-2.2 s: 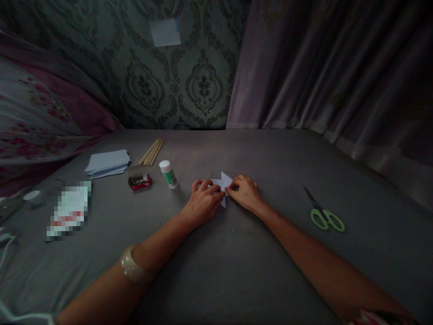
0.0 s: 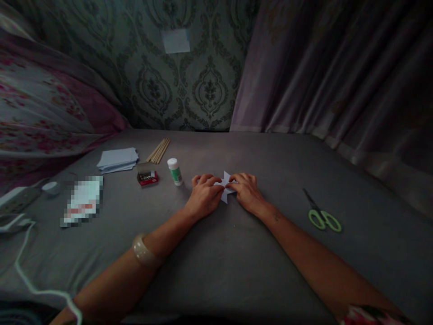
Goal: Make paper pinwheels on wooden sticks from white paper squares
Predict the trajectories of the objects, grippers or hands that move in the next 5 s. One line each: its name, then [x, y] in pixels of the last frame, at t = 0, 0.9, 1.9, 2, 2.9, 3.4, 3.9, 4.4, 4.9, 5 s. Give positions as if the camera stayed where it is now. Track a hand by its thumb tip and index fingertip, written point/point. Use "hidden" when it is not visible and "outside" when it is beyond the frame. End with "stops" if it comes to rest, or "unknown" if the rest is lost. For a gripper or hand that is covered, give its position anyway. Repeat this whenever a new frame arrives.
left hand: [222, 191]/[225, 191] [218, 187]/[217, 188] [209, 183]/[213, 180] [209, 183]/[213, 180] [213, 190]/[217, 188] [217, 192]/[223, 191] [219, 194]/[226, 193] [218, 194]/[227, 192] [219, 195]/[226, 195] [218, 194]/[225, 195]
right hand: [233, 186]/[223, 189] [236, 187]/[223, 188] [240, 187]/[228, 180] [236, 187]/[227, 183] [227, 190]/[229, 193] [227, 190]/[229, 193] [228, 190]/[229, 193] [227, 191]/[229, 193] [229, 191]/[222, 190] [229, 191]/[222, 192]

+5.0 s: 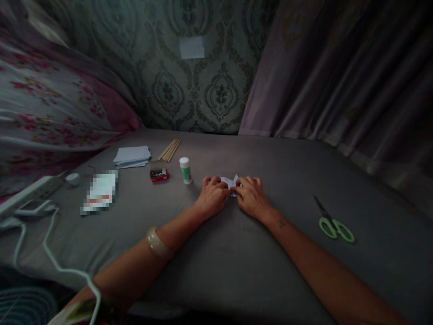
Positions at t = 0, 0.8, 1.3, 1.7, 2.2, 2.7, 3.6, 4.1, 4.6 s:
left hand: [226, 194]/[232, 195] [228, 193]/[234, 187] [223, 191]/[226, 192] [222, 190]/[226, 188] [221, 181]/[225, 181] [232, 195]/[233, 197] [232, 201]/[233, 203] stops
right hand: [236, 192]/[230, 192] [237, 190]/[230, 195] [237, 184]/[230, 189] [254, 192]/[244, 183] [246, 199]/[241, 193] [241, 204]/[239, 204] [243, 207]/[240, 200] [239, 196]/[239, 197] [239, 188]/[240, 191]

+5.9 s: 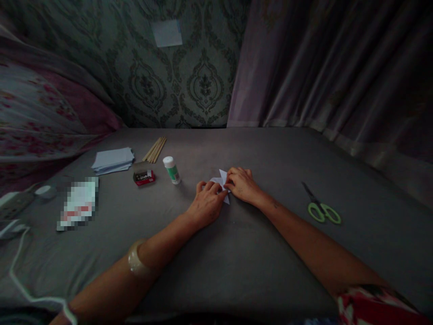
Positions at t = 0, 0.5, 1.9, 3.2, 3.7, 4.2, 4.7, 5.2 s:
left hand: [222, 199]/[229, 195] [222, 199]/[228, 194] [222, 199]/[229, 195] [222, 199]/[228, 195] [218, 189]/[223, 189] [209, 182]/[213, 181] stops
right hand: [225, 185]/[227, 187] [225, 184]/[227, 186] [228, 185]/[231, 187] [229, 186]/[224, 186] [229, 187]/[222, 190] [227, 186]/[221, 190] [233, 181]/[222, 184] [233, 187]/[224, 189]

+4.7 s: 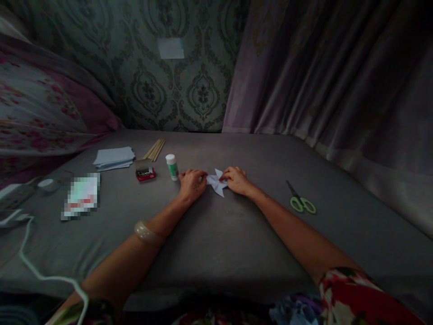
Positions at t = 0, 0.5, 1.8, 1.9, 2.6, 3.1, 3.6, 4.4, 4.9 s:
left hand: [204, 177]/[208, 177] [205, 178]/[209, 177] [205, 179]/[209, 179] [205, 179]/[209, 179] [207, 173]/[212, 174] [127, 160]/[131, 156] [139, 169]/[143, 166] [140, 175]/[143, 174] [141, 175]/[143, 176]
right hand: [227, 179]/[218, 182] [227, 183]/[219, 186] [223, 184]/[216, 188] [222, 183]/[216, 188] [230, 176]/[222, 176] [237, 177]/[236, 181] [239, 178]/[239, 182] stops

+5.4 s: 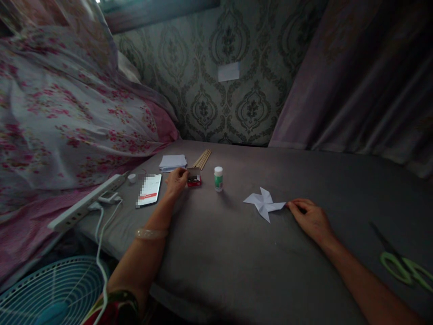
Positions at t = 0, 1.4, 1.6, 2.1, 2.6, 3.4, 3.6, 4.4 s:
white paper pinwheel: [264, 204] [264, 204] [264, 204] [266, 202] [269, 198] [269, 179] stops
small metal thumbtack: hidden [273, 203] [280, 198] [283, 198] [284, 198] [270, 180] [268, 181] [267, 182]
right hand: [289, 203]/[288, 207] [277, 206]/[274, 206] [283, 201]/[280, 201] [285, 199]/[281, 197] [286, 199]/[284, 198] [274, 180]/[272, 181] [272, 181]/[270, 183] [272, 182]/[270, 184]

